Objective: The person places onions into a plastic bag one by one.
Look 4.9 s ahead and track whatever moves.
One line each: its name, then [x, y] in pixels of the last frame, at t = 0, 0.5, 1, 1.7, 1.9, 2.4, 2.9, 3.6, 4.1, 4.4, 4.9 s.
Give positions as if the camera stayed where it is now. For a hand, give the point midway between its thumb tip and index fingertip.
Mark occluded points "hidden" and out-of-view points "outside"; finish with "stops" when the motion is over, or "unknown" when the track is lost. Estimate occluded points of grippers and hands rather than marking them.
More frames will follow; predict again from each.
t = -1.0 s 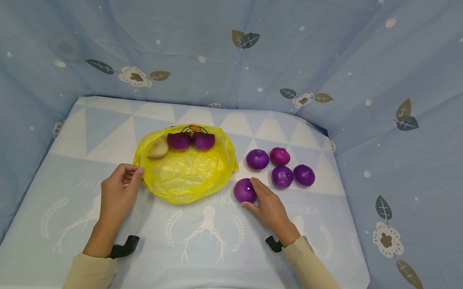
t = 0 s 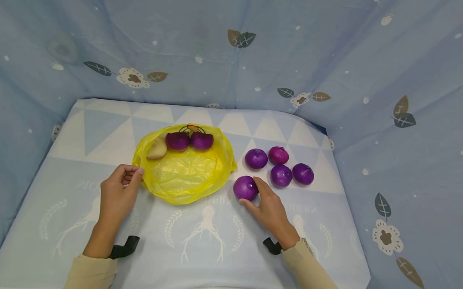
purple onion: [245, 189] [237, 180] [215, 170] [174, 169] [169, 169] [165, 169] [162, 168] stops
right hand: [245, 189] [236, 182] [214, 171] [172, 168] [168, 169] [163, 169] [160, 169] [160, 171] [169, 172] stops

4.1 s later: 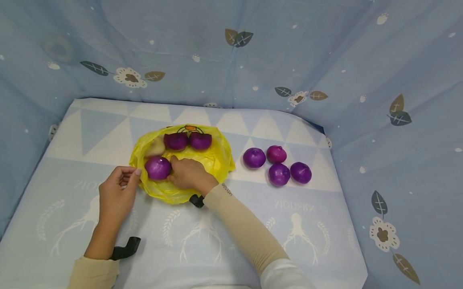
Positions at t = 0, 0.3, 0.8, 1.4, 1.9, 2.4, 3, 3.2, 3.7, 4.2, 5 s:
right hand: [167, 172] [165, 172] [167, 173] [171, 169] [198, 171] [240, 177] [283, 176] [293, 175] [304, 170] [301, 171] [301, 175]

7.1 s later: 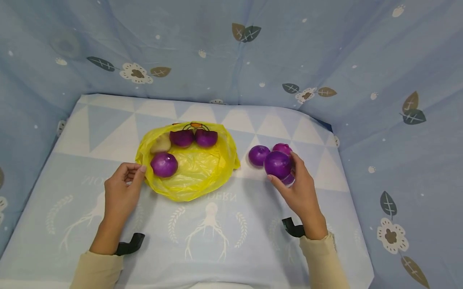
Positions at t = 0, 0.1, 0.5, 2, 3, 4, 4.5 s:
purple onion: [278, 165] [268, 161] [238, 156] [186, 156] stops
right hand: [277, 166] [266, 164] [236, 158] [186, 156] [189, 159] [196, 162] [235, 177]

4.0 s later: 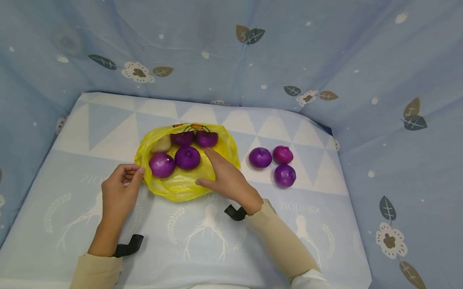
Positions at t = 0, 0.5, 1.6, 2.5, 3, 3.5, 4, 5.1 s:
right hand: [197, 164] [236, 179] [286, 176] stops

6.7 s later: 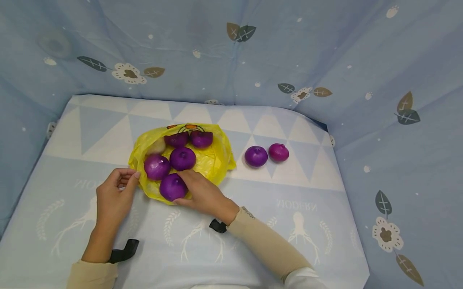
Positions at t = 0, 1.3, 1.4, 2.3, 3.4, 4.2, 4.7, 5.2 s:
right hand: [172, 188] [191, 184] [199, 184] [274, 158] [279, 149] [280, 151] [280, 153] [281, 156]

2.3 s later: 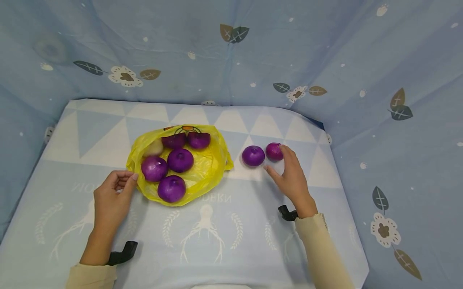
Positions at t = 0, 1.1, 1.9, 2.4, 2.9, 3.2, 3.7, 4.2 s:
small magenta onion: [275, 152] [275, 151] [277, 152] [277, 153] [278, 154] [276, 157] [267, 154] [235, 158]
right hand: [270, 157] [275, 148] [277, 151] [277, 152] [278, 155] [276, 156] [265, 154] [231, 159]

